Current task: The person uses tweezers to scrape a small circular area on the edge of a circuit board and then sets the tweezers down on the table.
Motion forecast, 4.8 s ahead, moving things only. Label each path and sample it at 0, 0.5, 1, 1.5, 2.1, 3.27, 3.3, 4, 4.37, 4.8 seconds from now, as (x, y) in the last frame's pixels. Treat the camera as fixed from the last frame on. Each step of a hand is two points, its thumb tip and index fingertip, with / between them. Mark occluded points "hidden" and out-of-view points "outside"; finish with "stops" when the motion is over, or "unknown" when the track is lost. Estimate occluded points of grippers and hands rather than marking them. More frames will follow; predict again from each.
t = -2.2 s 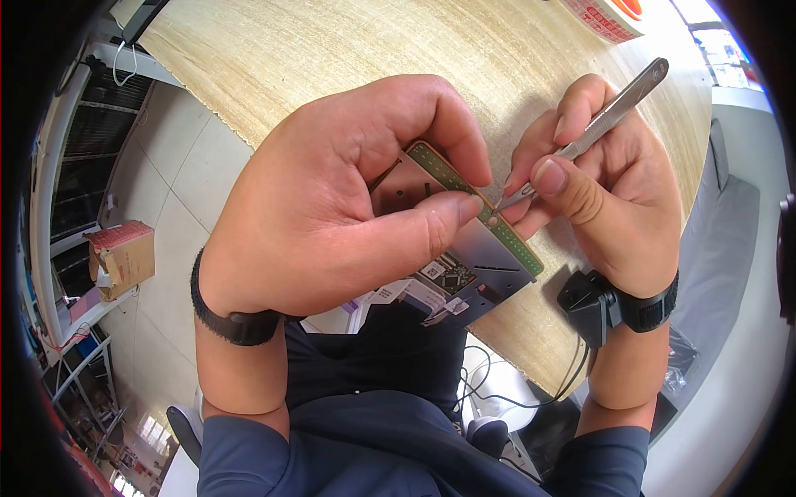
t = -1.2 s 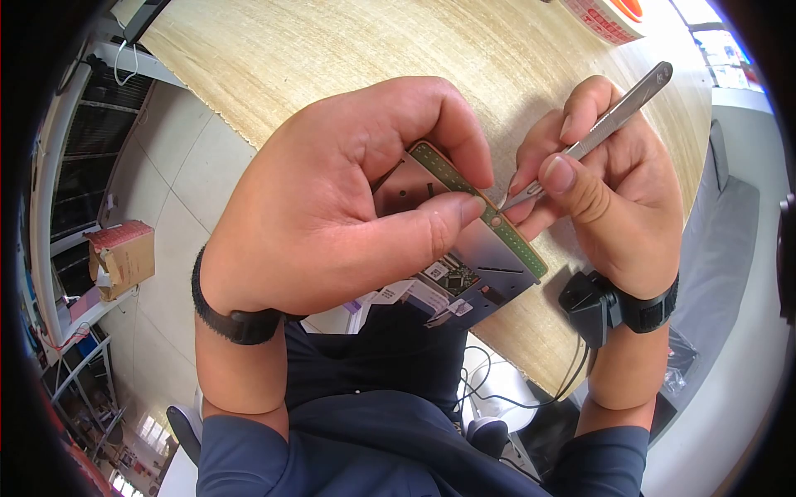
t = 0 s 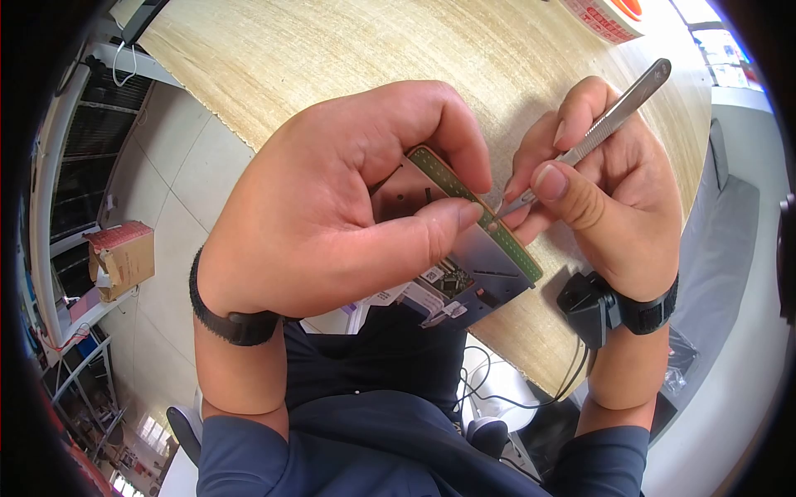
slim metal tweezers: (586, 143) (589, 144) (585, 145) (585, 144) (593, 143) (596, 145) (597, 144) (600, 142) stops
right hand: (545, 170)/(564, 138) (550, 164)/(568, 132) (543, 170)/(564, 137) (543, 169)/(563, 141) (556, 163)/(572, 132) (556, 167)/(576, 134) (555, 167)/(576, 134) (562, 159)/(579, 128) (559, 162)/(579, 131) (562, 153)/(581, 124)

